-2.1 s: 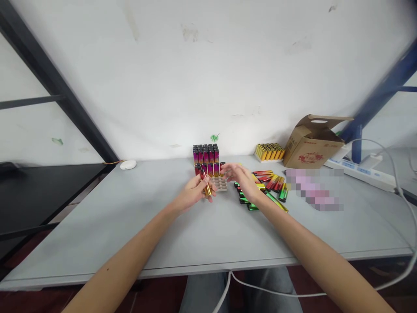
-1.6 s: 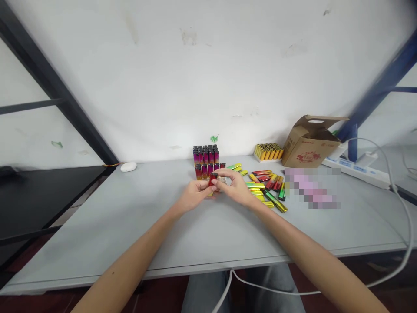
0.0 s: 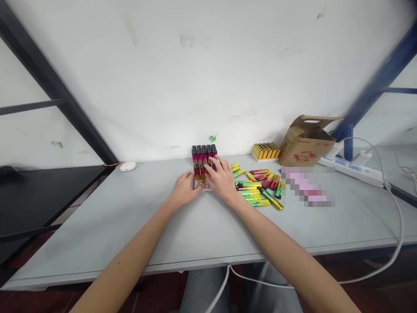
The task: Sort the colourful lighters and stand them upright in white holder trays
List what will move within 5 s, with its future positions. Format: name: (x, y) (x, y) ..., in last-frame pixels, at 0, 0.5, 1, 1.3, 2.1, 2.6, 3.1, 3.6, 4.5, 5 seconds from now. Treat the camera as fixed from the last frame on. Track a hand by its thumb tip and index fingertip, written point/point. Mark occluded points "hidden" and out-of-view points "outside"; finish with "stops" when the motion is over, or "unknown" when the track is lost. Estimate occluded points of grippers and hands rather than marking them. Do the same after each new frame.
red and gold lighter: (259, 172) (259, 172) (258, 171) (256, 163) (232, 171) (232, 170) (213, 182) (200, 175) (204, 181) (205, 184)
left hand: (202, 184)/(198, 177) (201, 185)/(198, 177) (201, 186)/(198, 177) (201, 186)/(198, 177) (199, 182)/(196, 176) (208, 184)/(210, 186) (213, 189)/(216, 184) (207, 177)/(206, 175) (198, 168)/(207, 179) (202, 173)/(207, 182)
right hand: (209, 173)/(203, 167) (253, 156)/(248, 153) (254, 172)/(255, 171) (254, 162)/(254, 161) (219, 169)/(220, 171) (230, 161)/(220, 167) (208, 184)/(203, 178) (238, 157)/(227, 160) (243, 154)/(231, 162) (238, 161)/(229, 166)

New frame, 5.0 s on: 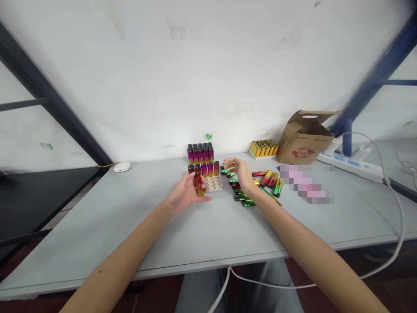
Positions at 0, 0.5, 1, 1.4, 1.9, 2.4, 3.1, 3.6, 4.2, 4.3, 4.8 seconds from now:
red and gold lighter: (199, 184) (198, 188) (199, 190) (199, 188) (201, 187) (205, 180) (208, 170) (204, 173) stops
left hand: (197, 173)/(202, 182) (198, 179)/(200, 184) (199, 182)/(201, 185) (198, 181)/(200, 184) (202, 178)/(209, 182) (211, 185)/(209, 185) (192, 173)/(191, 176) (192, 174)/(187, 168) (200, 183)/(193, 175) stops
right hand: (235, 159)/(225, 165) (234, 160)/(224, 166) (234, 161)/(223, 166) (234, 160)/(225, 166) (234, 159)/(223, 166) (210, 178)/(209, 179) (213, 169)/(213, 166) (209, 175)/(206, 170) (210, 174)/(207, 169) (212, 173)/(207, 168) (216, 174)/(209, 164)

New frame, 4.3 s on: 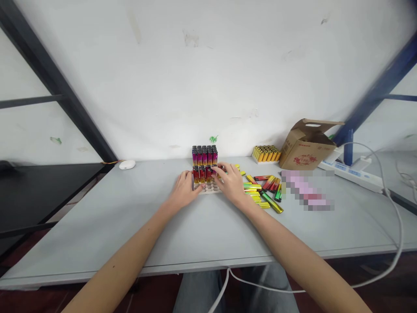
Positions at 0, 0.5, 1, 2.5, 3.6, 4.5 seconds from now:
red and gold lighter: (262, 178) (262, 178) hidden (248, 165) (212, 183) (204, 185)
left hand: (203, 185)/(197, 177) (203, 185)/(196, 178) (207, 193)/(199, 176) (206, 192)/(198, 177) (213, 189)/(213, 190) (201, 172)/(209, 186)
right hand: (216, 175)/(211, 169) (220, 176)/(214, 166) (252, 175)/(244, 171) (252, 149)/(244, 167) (215, 187)/(213, 179) (229, 166)/(222, 173)

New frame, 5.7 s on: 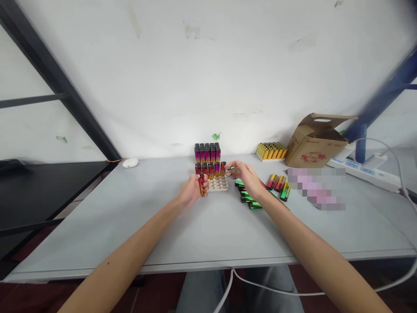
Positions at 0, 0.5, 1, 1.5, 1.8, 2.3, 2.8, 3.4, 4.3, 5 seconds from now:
red and gold lighter: (202, 184) (201, 185) (200, 179) (213, 182) (215, 180) (222, 168) (219, 171) stops
left hand: (201, 178)/(204, 181) (200, 178)/(203, 181) (196, 173)/(207, 172) (219, 185)/(220, 186) (218, 186)/(220, 185) (210, 181)/(212, 182) (209, 181)/(210, 184) (212, 184)/(214, 188) (212, 187)/(215, 188) (212, 192)/(215, 192)
right hand: (235, 161)/(227, 168) (236, 160)/(227, 168) (235, 160)/(227, 168) (219, 176)/(217, 174) (219, 178)/(219, 176) (229, 167)/(230, 165) (225, 172)/(224, 166) (224, 172)/(220, 167) (226, 170)/(219, 164) (251, 175)/(253, 174)

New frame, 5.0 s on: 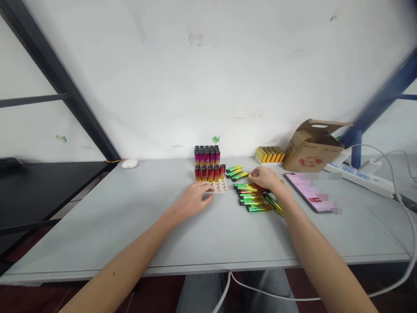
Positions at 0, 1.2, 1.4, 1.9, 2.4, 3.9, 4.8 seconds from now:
red and gold lighter: (255, 180) (208, 177) (197, 177) (199, 181) (199, 184) (204, 182) (215, 181)
left hand: (211, 194)/(214, 194) (203, 173)/(210, 176) (195, 169)/(203, 174) (198, 169)/(203, 180) (197, 174)/(200, 181) (212, 184)/(213, 183) (219, 193)/(217, 189)
right hand: (250, 178)/(251, 177) (222, 173)/(222, 175) (234, 161)/(235, 177) (241, 157)/(234, 169) (251, 157)/(232, 160) (243, 157)/(230, 164) (218, 177)/(219, 176)

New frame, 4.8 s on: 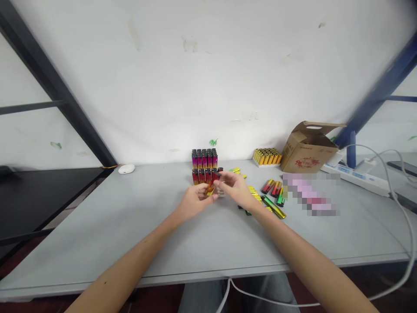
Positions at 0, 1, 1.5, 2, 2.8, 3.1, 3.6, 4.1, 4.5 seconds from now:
red and gold lighter: (212, 186) (220, 177) stops
red and gold lighter: (268, 187) (268, 187) hidden hidden (243, 163) (221, 186) (228, 177) (240, 175) (241, 175)
left hand: (217, 197)/(215, 194) (201, 186)/(205, 187) (199, 186)/(203, 185) (205, 190)/(208, 190) (208, 190)/(210, 189) (216, 195)/(217, 193) (215, 192)/(214, 201) (213, 191)/(213, 199) (212, 189)/(213, 192)
right hand: (216, 181)/(217, 180) (224, 178)/(222, 175) (248, 170)/(251, 168) (248, 170)/(244, 168) (242, 165)/(242, 162) (220, 187)/(218, 185) (229, 170)/(225, 174) (235, 164)/(238, 174) (246, 158)/(237, 170)

